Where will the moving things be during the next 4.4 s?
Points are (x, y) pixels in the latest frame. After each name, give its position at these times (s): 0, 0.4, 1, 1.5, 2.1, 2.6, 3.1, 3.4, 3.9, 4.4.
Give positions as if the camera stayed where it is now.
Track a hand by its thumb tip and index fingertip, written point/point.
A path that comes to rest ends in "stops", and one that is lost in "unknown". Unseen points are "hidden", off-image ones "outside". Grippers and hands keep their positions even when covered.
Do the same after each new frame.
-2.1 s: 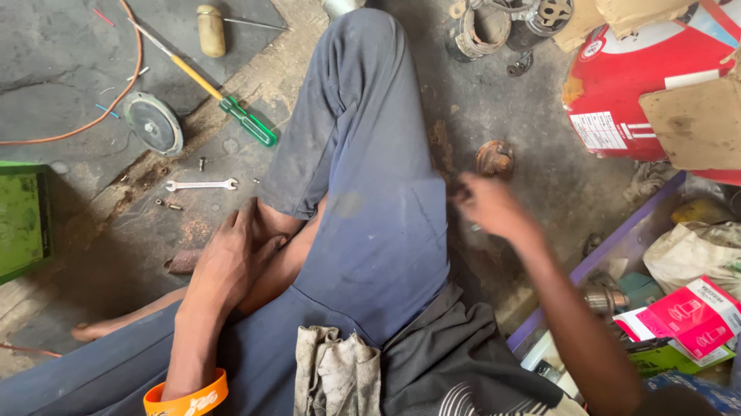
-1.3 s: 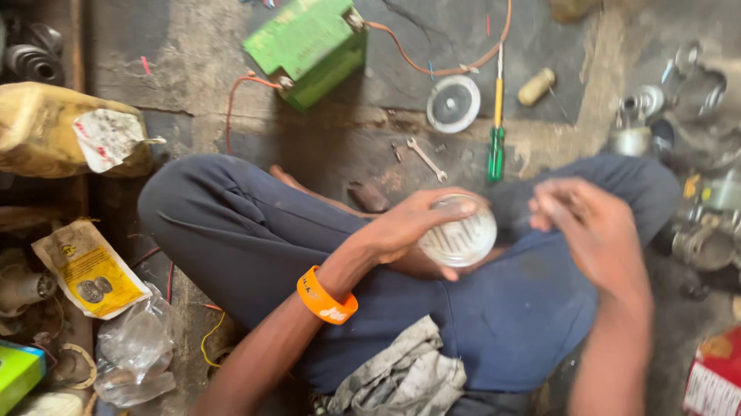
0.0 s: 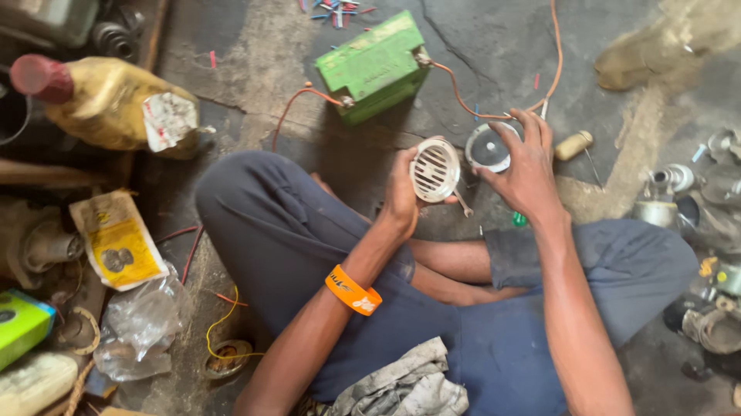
round slotted chrome horn grille: (434, 170) (439, 172) (447, 163) (439, 169) (434, 165) (439, 151) (428, 183) (421, 201) stops
round metal horn diaphragm with dark center: (492, 147) (481, 149) (501, 130) (484, 140) (458, 157) (465, 153) (488, 183) (490, 178) (480, 180) (467, 196)
tan gasket ring: (79, 332) (79, 332) (79, 332) (79, 332) (79, 332) (79, 332) (79, 332) (79, 332) (82, 357) (276, 222)
left hand: (411, 149)/(442, 143) (418, 153)/(442, 154) (430, 140)/(453, 145) (421, 145)/(441, 144) (414, 137)/(442, 143) (433, 130)/(441, 145) (415, 188)/(408, 172) (122, 320)/(126, 316) (69, 356)/(68, 360) (214, 232)/(222, 225)
right hand: (481, 169)/(493, 125) (465, 176)/(467, 131) (482, 158)/(484, 138) (537, 122)/(528, 116) (448, 196)/(459, 177) (440, 197)/(447, 164) (480, 177)/(494, 175) (482, 179)/(495, 177) (478, 180)/(490, 176) (475, 193)/(485, 176)

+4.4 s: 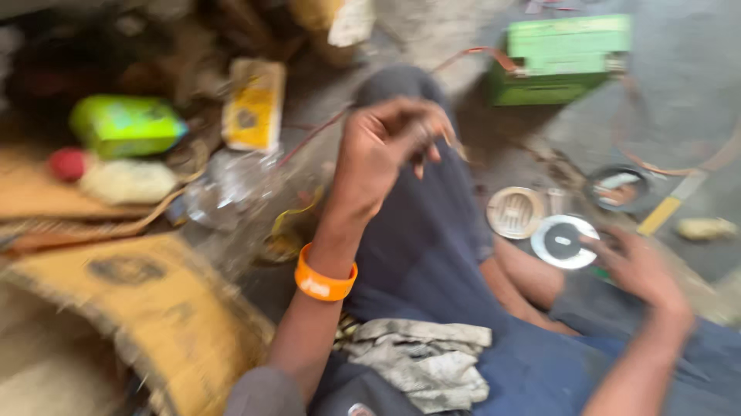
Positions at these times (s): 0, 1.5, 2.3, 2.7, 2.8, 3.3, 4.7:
round metal horn diaphragm with dark center: (565, 242) (606, 238) (596, 234) (594, 232) (595, 235) (597, 236) (621, 224)
tan gasket ring: (446, 139) (572, 218) (540, 216) (556, 215) (560, 213) (610, 219) (622, 223)
left hand: (413, 108)/(423, 107) (569, 196)/(571, 189) (543, 186)/(543, 187) (566, 190)/(567, 187) (577, 192)/(579, 187) (598, 198)/(599, 195) (609, 199)/(608, 198)
right hand: (589, 241)/(603, 233) (627, 235)/(621, 236) (618, 246)/(625, 248) (614, 247)/(618, 245) (615, 247)/(617, 246) (617, 247)/(608, 242) (659, 239)/(638, 230)

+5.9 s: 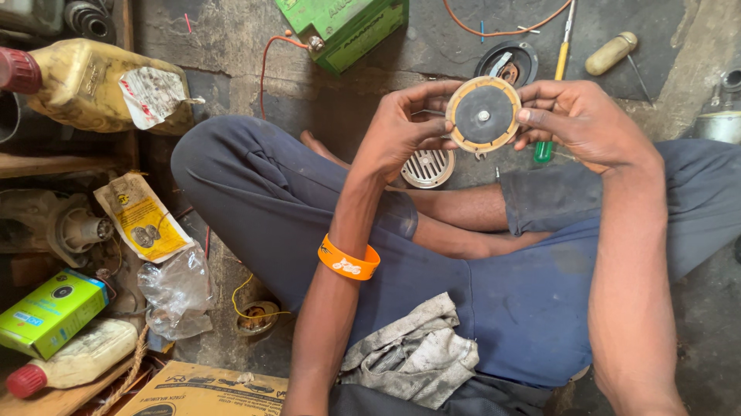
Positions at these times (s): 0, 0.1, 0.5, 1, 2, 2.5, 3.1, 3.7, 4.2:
left hand: (453, 126)/(462, 87) (453, 124)/(463, 87) (452, 113)/(462, 95) (451, 104)/(459, 93) (456, 121)/(466, 85) (453, 109)/(467, 92) (455, 122)/(467, 93) (450, 110)/(467, 94) (450, 118)/(467, 95)
right hand: (518, 117)/(503, 109) (519, 118)/(504, 110) (517, 116)/(507, 118) (516, 116)/(503, 124) (515, 124)/(502, 118) (521, 116)/(502, 118) (521, 113)/(505, 130) (516, 131)/(502, 137) (515, 124)/(505, 142)

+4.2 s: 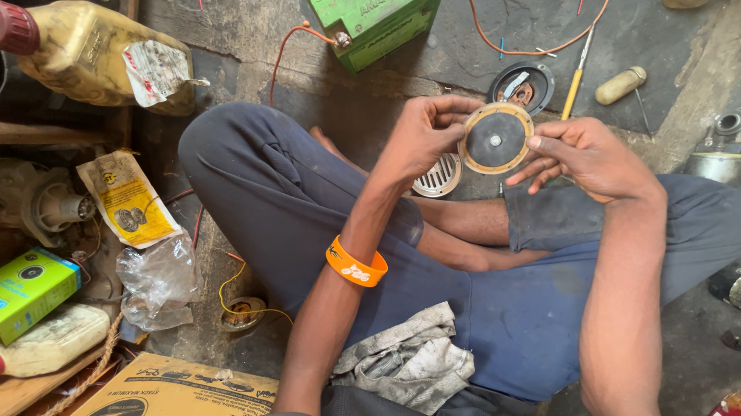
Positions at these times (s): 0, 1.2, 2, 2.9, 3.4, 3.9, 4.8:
round slotted chrome horn grille: (435, 172) (435, 172) (435, 172) (435, 172) (435, 172) (466, 180) (471, 198)
round metal horn diaphragm with dark center: (496, 140) (496, 141) (494, 141) (505, 136) (532, 127) (598, 97) (598, 89)
tan gasket ring: (496, 139) (496, 140) (494, 139) (506, 134) (532, 125) (598, 97) (598, 89)
left hand: (468, 128)/(487, 107) (475, 123)/(487, 107) (473, 122)/(487, 107) (472, 122)/(489, 104) (459, 102)/(477, 95) (450, 187)/(458, 168) (456, 222)/(478, 175)
right hand: (531, 141)/(519, 157) (530, 144)/(516, 156) (529, 143)/(513, 154) (522, 127)/(506, 117) (552, 119)/(530, 109) (630, 97)/(605, 70) (627, 98)/(605, 62)

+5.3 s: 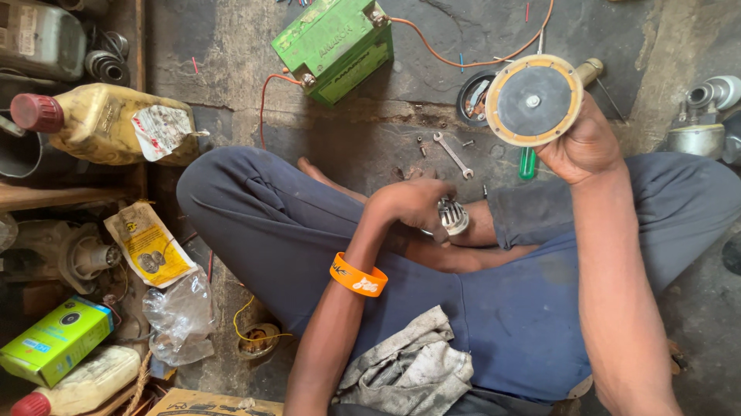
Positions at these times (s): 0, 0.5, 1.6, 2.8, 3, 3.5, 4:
round slotted chrome horn grille: (448, 217) (434, 154) (447, 139) (449, 143) stops
round metal horn diaphragm with dark center: (533, 101) (518, 109) hidden hidden hidden hidden hidden
tan gasket ring: (533, 101) (518, 109) hidden hidden hidden hidden hidden
left hand: (440, 245)/(451, 203) (434, 206)/(434, 104) (456, 185)/(435, 90) (450, 189)/(446, 96) stops
right hand: (559, 102)/(537, 80) (542, 105)/(518, 86) (463, 145)/(447, 131) (464, 151)/(449, 139) stops

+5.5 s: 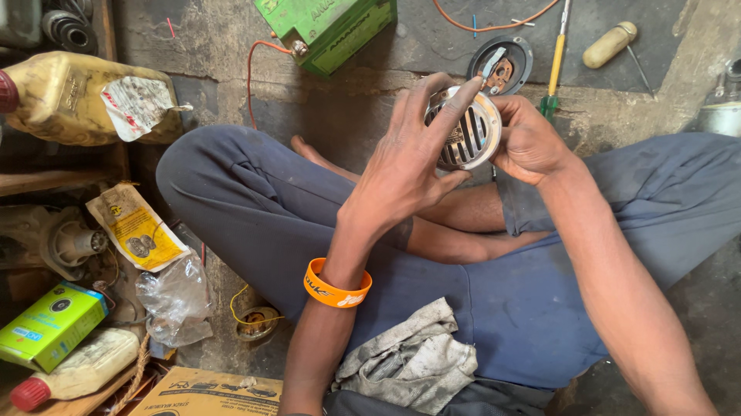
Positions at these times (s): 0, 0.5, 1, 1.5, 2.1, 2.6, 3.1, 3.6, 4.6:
round slotted chrome horn grille: (462, 128) (462, 126) (458, 110) hidden hidden hidden hidden hidden hidden
round metal horn diaphragm with dark center: hidden hidden (468, 111) (444, 112) (467, 133) (467, 135) (466, 136) (466, 138) (461, 120)
left hand: (465, 180)/(479, 78) (468, 178)/(473, 74) (457, 143)/(454, 73) (425, 112)/(448, 84) (446, 123)/(465, 111) (445, 125)/(458, 120) (456, 119)/(463, 120) (457, 124)/(468, 117) (453, 115)/(463, 102)
right hand: (475, 124)/(463, 112) (476, 121)/(463, 108) (472, 122)/(462, 110) (470, 129)/(464, 123) (492, 118)/(485, 99) (489, 120)/(485, 105) (487, 120)/(481, 107) (487, 121)/(480, 107) (511, 95)/(491, 90)

